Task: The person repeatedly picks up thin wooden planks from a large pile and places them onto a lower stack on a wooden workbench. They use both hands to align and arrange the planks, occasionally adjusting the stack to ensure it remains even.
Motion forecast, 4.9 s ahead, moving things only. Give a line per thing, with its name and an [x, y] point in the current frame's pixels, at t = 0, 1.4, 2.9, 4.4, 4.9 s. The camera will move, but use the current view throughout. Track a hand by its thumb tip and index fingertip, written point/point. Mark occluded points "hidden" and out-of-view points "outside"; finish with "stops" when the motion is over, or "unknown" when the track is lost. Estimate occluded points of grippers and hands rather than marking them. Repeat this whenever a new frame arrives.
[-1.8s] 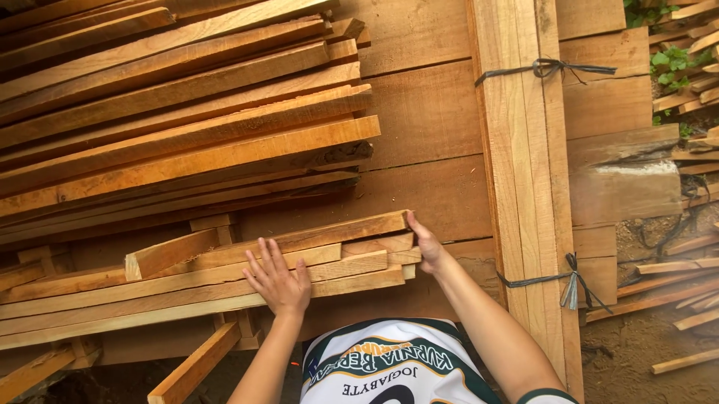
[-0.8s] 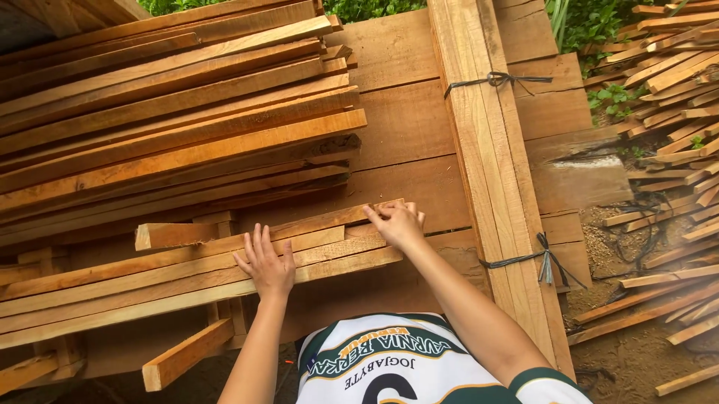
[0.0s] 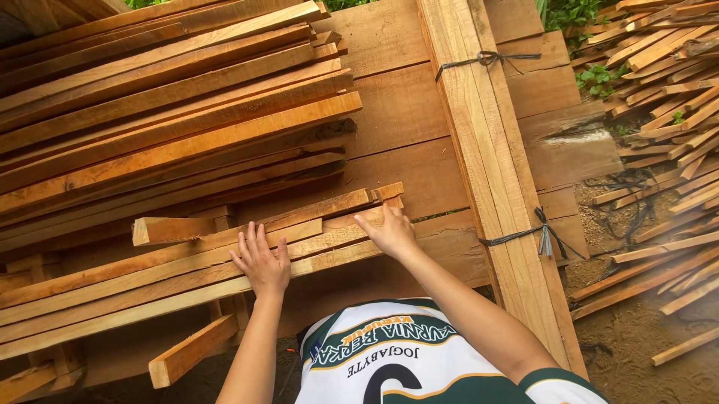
pale thin wooden plank: [202, 295] [195, 289] [192, 292] [185, 292] [185, 292]
right hand: [354, 216]/[384, 206] [422, 177]/[402, 184] [395, 216]/[392, 214] [437, 176]/[418, 179] [398, 170]/[399, 185]

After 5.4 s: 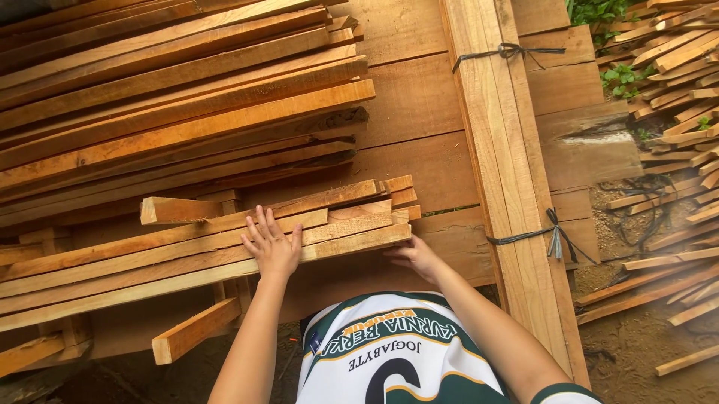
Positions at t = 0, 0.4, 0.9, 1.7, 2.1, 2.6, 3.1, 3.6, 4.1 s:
pale thin wooden plank: [202, 276] [203, 278] [221, 273] [218, 275] [207, 275] stops
right hand: [395, 253]/[393, 234] [385, 250]/[388, 232] [418, 243]/[421, 224] [422, 233]/[428, 219] [422, 226]/[425, 217] [416, 230]/[424, 206] [419, 194]/[413, 204] [441, 173]/[414, 191] [414, 180]/[414, 201]

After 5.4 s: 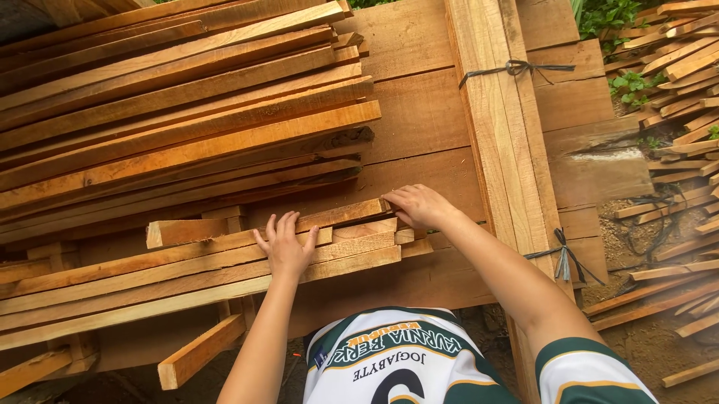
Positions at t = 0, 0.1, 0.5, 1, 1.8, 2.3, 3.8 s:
left hand: [315, 228]/[299, 215] [320, 228]/[305, 215] [337, 221]/[326, 212] [357, 221]/[347, 205] [360, 217]/[346, 195] [326, 248]/[313, 233] [343, 260]/[328, 237]
right hand: [399, 214]/[387, 198] [398, 215]/[388, 197] [400, 210]/[393, 193] [426, 168]/[409, 172] [405, 180]/[409, 181] [390, 228]/[399, 227] [433, 200]/[431, 200]

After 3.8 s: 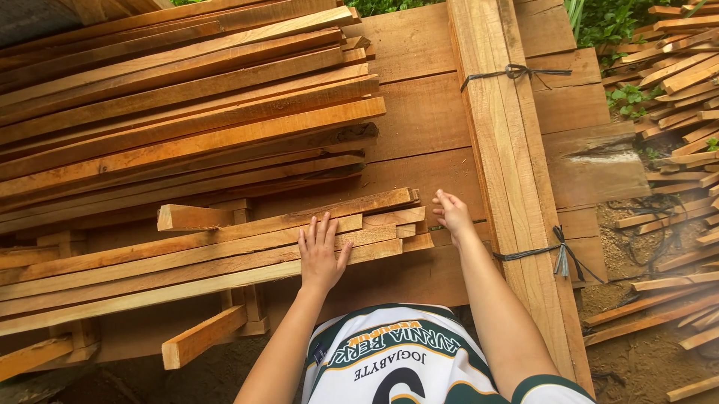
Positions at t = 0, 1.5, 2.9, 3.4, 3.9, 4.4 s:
left hand: [351, 244]/[337, 222] [360, 265]/[340, 225] [352, 266]/[338, 225] stops
right hand: [438, 190]/[436, 192] [407, 228]/[417, 226] [443, 200]/[433, 212] [404, 239]/[400, 239] [434, 232]/[428, 230] [404, 234]/[399, 240]

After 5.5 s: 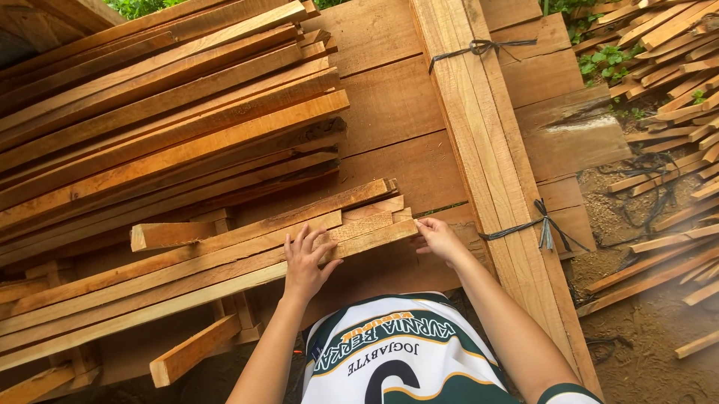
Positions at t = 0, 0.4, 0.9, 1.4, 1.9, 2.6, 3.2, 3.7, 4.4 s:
left hand: [341, 262]/[336, 246] [330, 263]/[325, 247] [335, 268]/[316, 229] [337, 268]/[317, 230] [344, 214]/[329, 188] [354, 202]/[349, 187] [324, 219]/[318, 203] [315, 236]/[308, 222] [320, 236]/[312, 215]
right hand: [418, 223]/[416, 223] [422, 222]/[422, 219] [419, 185]/[403, 194] [409, 170]/[400, 175] [395, 177]/[385, 177] [397, 163]/[377, 173] [396, 164]/[388, 170] [394, 177]/[393, 174] [396, 176]/[395, 174]

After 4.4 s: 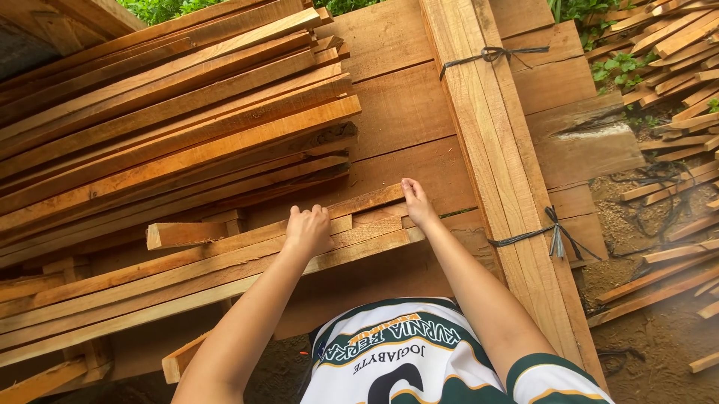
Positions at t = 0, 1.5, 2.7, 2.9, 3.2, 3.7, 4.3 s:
golden thin wooden plank: [182, 273] [200, 266] [210, 260] [211, 266] stops
left hand: [326, 241]/[319, 219] [304, 242]/[297, 229] [337, 235]/[328, 219] [355, 261]/[338, 226] [351, 266]/[342, 239] [351, 268]/[338, 237] [353, 265]/[345, 239]
right hand: [403, 182]/[402, 180] [404, 179]/[396, 182] [407, 165]/[388, 182] [414, 171]/[407, 177] [411, 197]/[408, 201] [414, 206]/[419, 202] [386, 230]/[398, 223]

